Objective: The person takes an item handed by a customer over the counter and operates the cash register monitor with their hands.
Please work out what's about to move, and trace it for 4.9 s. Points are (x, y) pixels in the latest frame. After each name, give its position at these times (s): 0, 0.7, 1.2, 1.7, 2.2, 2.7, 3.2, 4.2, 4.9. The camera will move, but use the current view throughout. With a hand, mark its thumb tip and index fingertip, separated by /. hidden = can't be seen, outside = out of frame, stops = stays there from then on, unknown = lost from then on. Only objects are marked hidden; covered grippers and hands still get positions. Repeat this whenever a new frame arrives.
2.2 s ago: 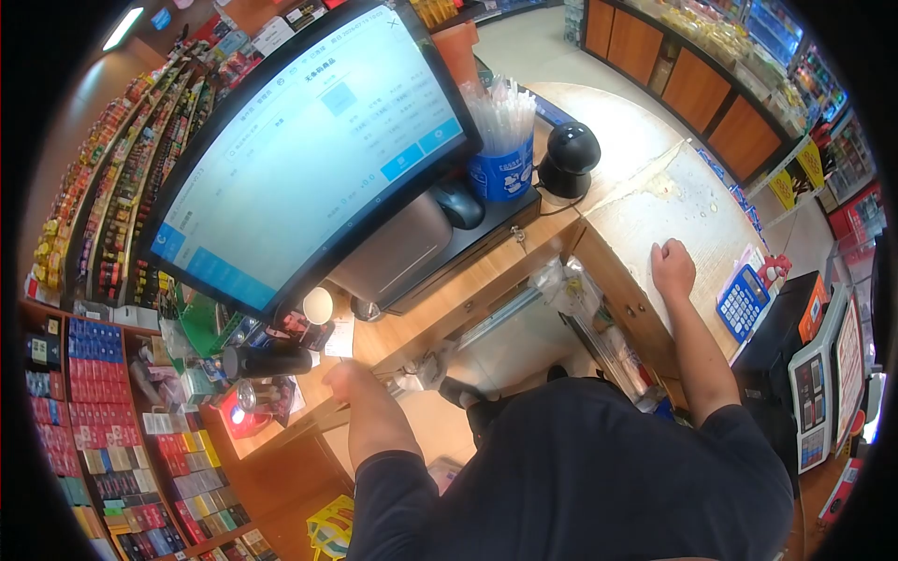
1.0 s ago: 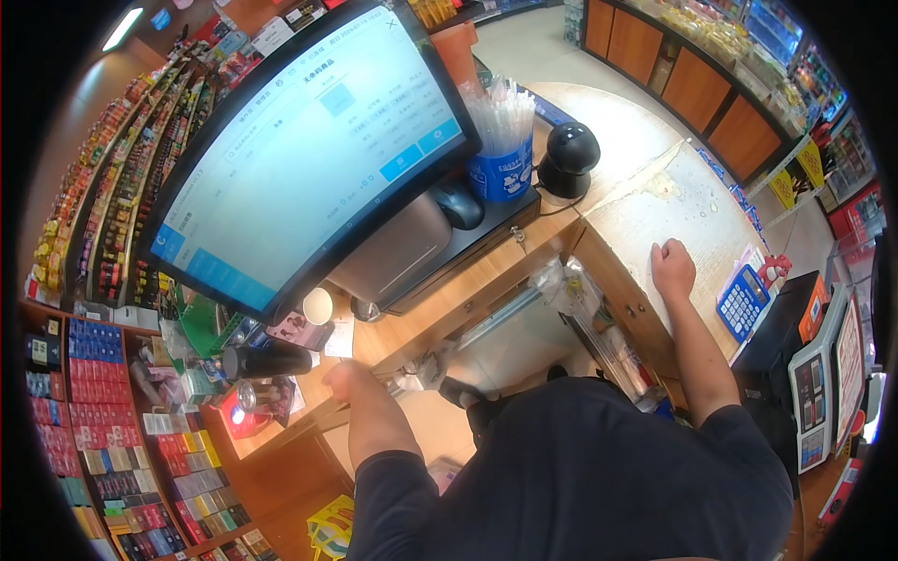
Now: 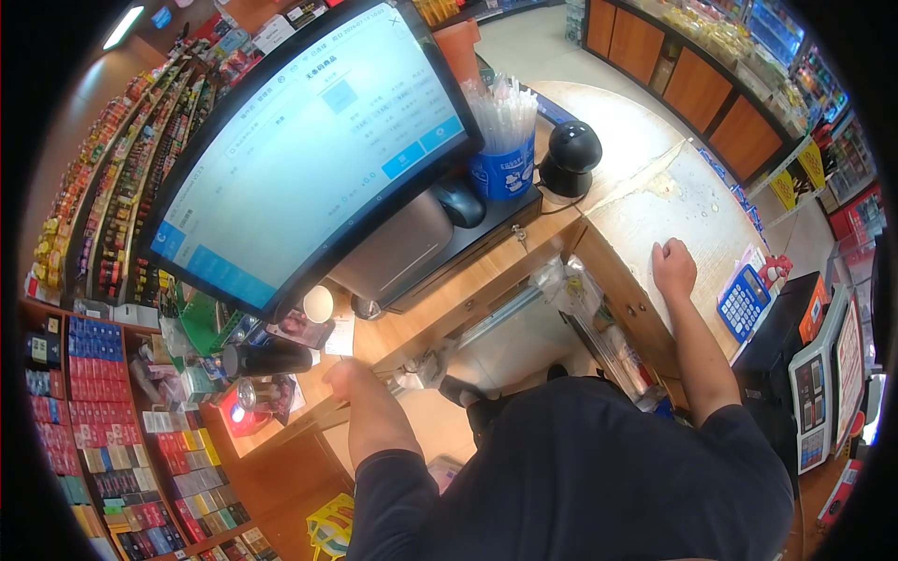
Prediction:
left hand: (323, 384)/(345, 391) (324, 384)/(347, 391) (324, 383)/(347, 391) (330, 382)/(344, 386) (335, 378)/(338, 385) (332, 379)/(341, 387) (333, 379)/(340, 387) (341, 375)/(334, 383) (349, 327)/(334, 333)

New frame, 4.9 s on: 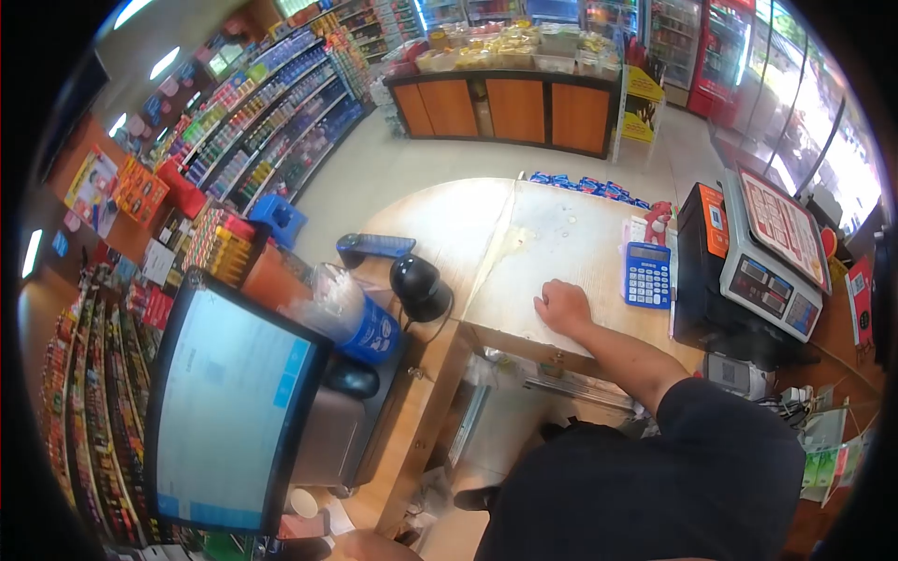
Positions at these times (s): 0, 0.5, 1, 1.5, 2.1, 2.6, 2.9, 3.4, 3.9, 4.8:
left hand: (341, 506)/(333, 515) (336, 473)/(327, 482) (338, 460)/(330, 471) (332, 461)/(326, 472) (327, 514)/(336, 523) (348, 551)/(368, 553) (348, 542)/(339, 559) (339, 521)/(314, 529) (334, 520)/(313, 536) (331, 518)/(315, 524)

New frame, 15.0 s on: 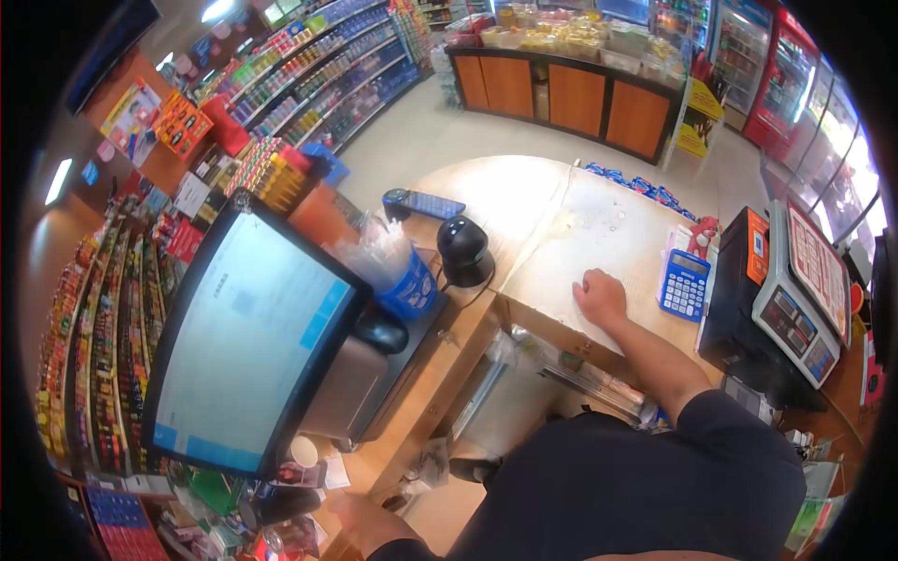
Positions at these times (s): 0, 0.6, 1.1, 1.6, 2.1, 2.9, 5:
left hand: (343, 497)/(331, 504) (345, 506)/(346, 511) (338, 513)/(350, 518) (335, 510)/(351, 517) stops

